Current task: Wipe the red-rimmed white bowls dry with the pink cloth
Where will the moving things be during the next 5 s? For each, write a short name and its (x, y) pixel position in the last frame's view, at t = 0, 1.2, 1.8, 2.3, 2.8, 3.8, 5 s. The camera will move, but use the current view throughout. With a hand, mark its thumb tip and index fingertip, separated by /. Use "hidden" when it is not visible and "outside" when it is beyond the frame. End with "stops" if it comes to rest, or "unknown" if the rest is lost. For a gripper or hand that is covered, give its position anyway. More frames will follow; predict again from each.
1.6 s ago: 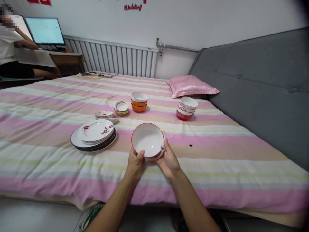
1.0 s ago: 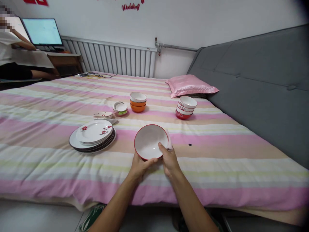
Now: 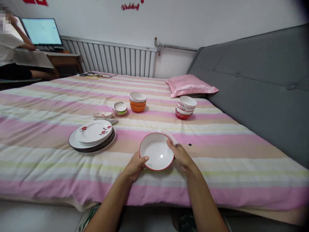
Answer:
red-rimmed white bowl: (157, 151) (147, 142) (143, 140) (142, 140) (141, 139) (147, 141) (156, 149)
pink cloth: (173, 140) (164, 137) (160, 140) (155, 143) (152, 146) hidden (172, 140)
left hand: (150, 157)/(155, 147) (143, 146)/(145, 140) (141, 144)/(143, 139) (139, 143)/(143, 139) (139, 143)/(144, 138) (149, 148)/(147, 139) (149, 153)/(151, 144)
right hand: (166, 139)/(162, 139) (160, 140)/(157, 134) (154, 144)/(160, 132) (149, 148)/(158, 135) (145, 152)/(156, 136) unknown

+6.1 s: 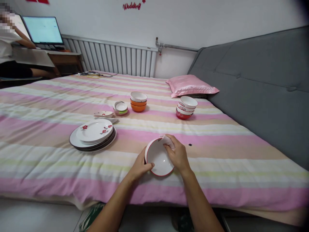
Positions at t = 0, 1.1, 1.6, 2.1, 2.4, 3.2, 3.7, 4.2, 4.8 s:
red-rimmed white bowl: (159, 157) (159, 160) (162, 159) (159, 156) (153, 158) (156, 155) (157, 155) (156, 153) (154, 152)
pink cloth: (167, 140) (163, 142) (170, 144) (165, 145) (156, 147) (169, 145) (171, 147) (171, 145) (162, 147)
left hand: (155, 163)/(154, 145) (158, 167)/(157, 145) (157, 167)/(157, 145) (160, 168)/(154, 142) (155, 159)/(151, 143) (152, 160)/(151, 144) (152, 160)/(152, 144) (155, 160)/(150, 142) (155, 161)/(152, 141)
right hand: (166, 144)/(163, 136) (168, 148)/(159, 139) (168, 147)/(164, 140) (172, 148)/(162, 139) (166, 151)/(153, 142) (169, 150)/(162, 138) (168, 149)/(165, 146) (170, 149)/(164, 139) (170, 152)/(159, 138)

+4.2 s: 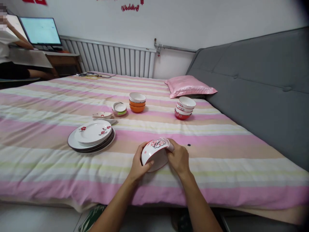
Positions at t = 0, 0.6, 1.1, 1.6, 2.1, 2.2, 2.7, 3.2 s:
pink cloth: (169, 146) (161, 148) (170, 144) (171, 144) (172, 145) (172, 146) (161, 150) (170, 144)

